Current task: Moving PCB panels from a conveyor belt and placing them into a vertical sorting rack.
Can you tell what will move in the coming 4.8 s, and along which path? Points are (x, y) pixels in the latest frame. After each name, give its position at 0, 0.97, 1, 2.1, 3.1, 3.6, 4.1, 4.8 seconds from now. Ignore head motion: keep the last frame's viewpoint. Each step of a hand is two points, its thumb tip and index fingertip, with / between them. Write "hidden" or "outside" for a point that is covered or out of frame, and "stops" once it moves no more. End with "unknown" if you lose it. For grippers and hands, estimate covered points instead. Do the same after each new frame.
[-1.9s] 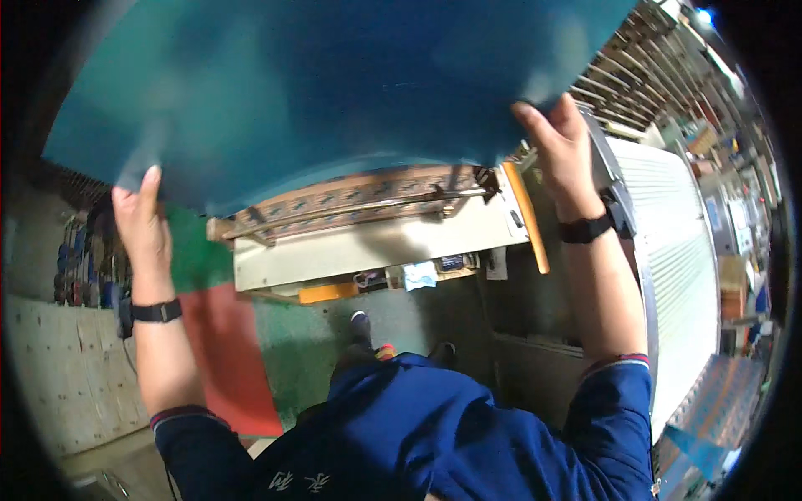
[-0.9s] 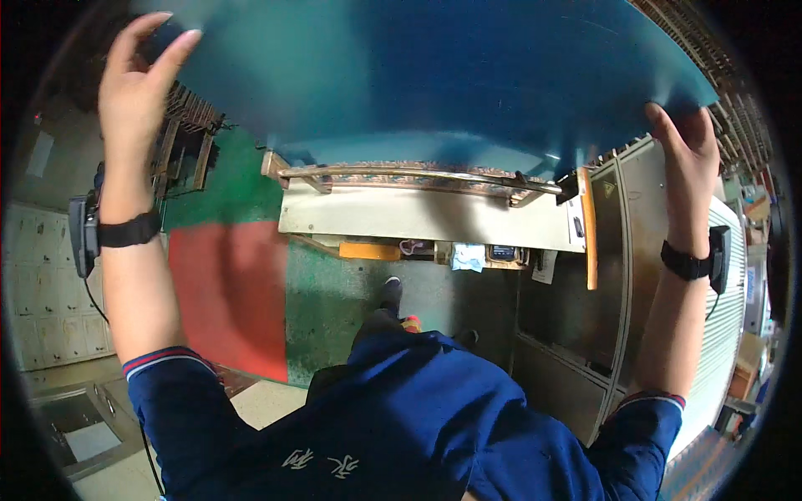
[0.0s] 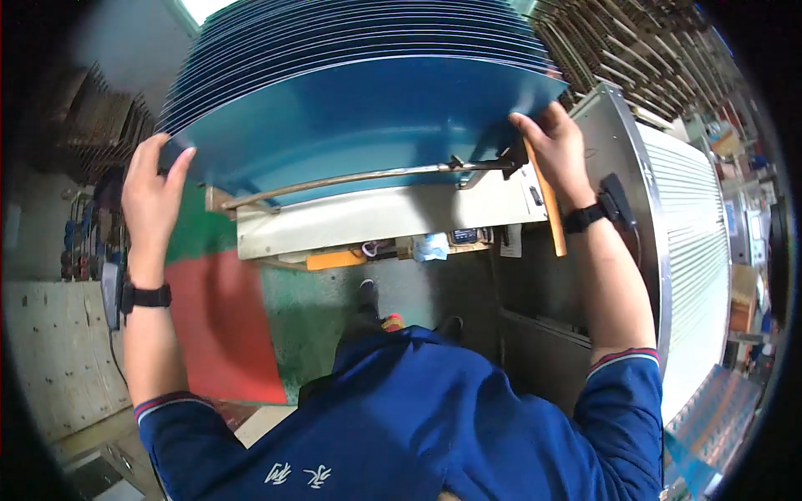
blue PCB panel: (370, 125) (352, 113) stops
left hand: (185, 151)/(167, 135) (409, 171)/(401, 159) (403, 170)/(393, 160) (379, 175)/(368, 163) (390, 150)/(392, 143) (387, 164)/(379, 160) (409, 167)/(408, 165) (250, 223)/(257, 218)
right hand: (514, 118)/(523, 108) (503, 237)/(500, 236) (501, 237)/(498, 236) (449, 185)/(444, 183) (408, 158)/(417, 155) (402, 165)/(407, 162) (419, 165)/(437, 169) (430, 158)/(443, 176)

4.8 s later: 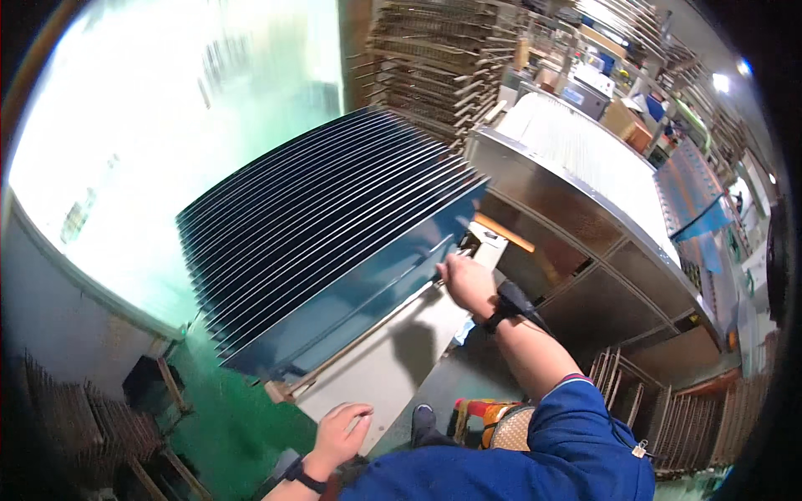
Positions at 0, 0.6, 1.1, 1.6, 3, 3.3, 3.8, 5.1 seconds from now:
metal slotted rack of blue PCB panels: (332, 244) (332, 244) (332, 244) (332, 244) (331, 265) (281, 252) (228, 247) (218, 205)
left hand: (368, 416)/(369, 408) (216, 442)/(220, 438) (226, 321)/(240, 315) (239, 329)/(254, 328) (210, 299)/(218, 308) (170, 276)/(180, 286) (146, 254)/(150, 265) (141, 219)/(140, 228)
right hand: (438, 268)/(453, 271) (508, 248)/(512, 248) unknown

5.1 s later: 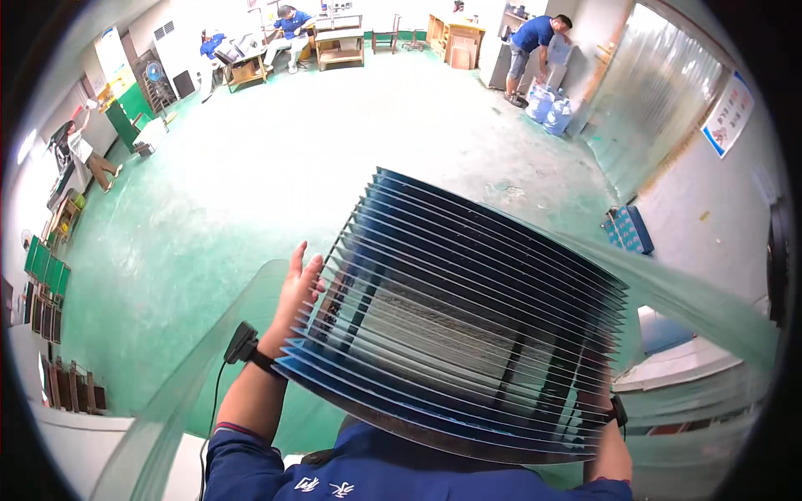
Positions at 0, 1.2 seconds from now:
metal slotted rack of blue PCB panels: (457, 326) (377, 345)
left hand: (317, 257)/(307, 244) (345, 286)/(345, 298)
right hand: (593, 353)/(579, 350) (478, 438)/(466, 435)

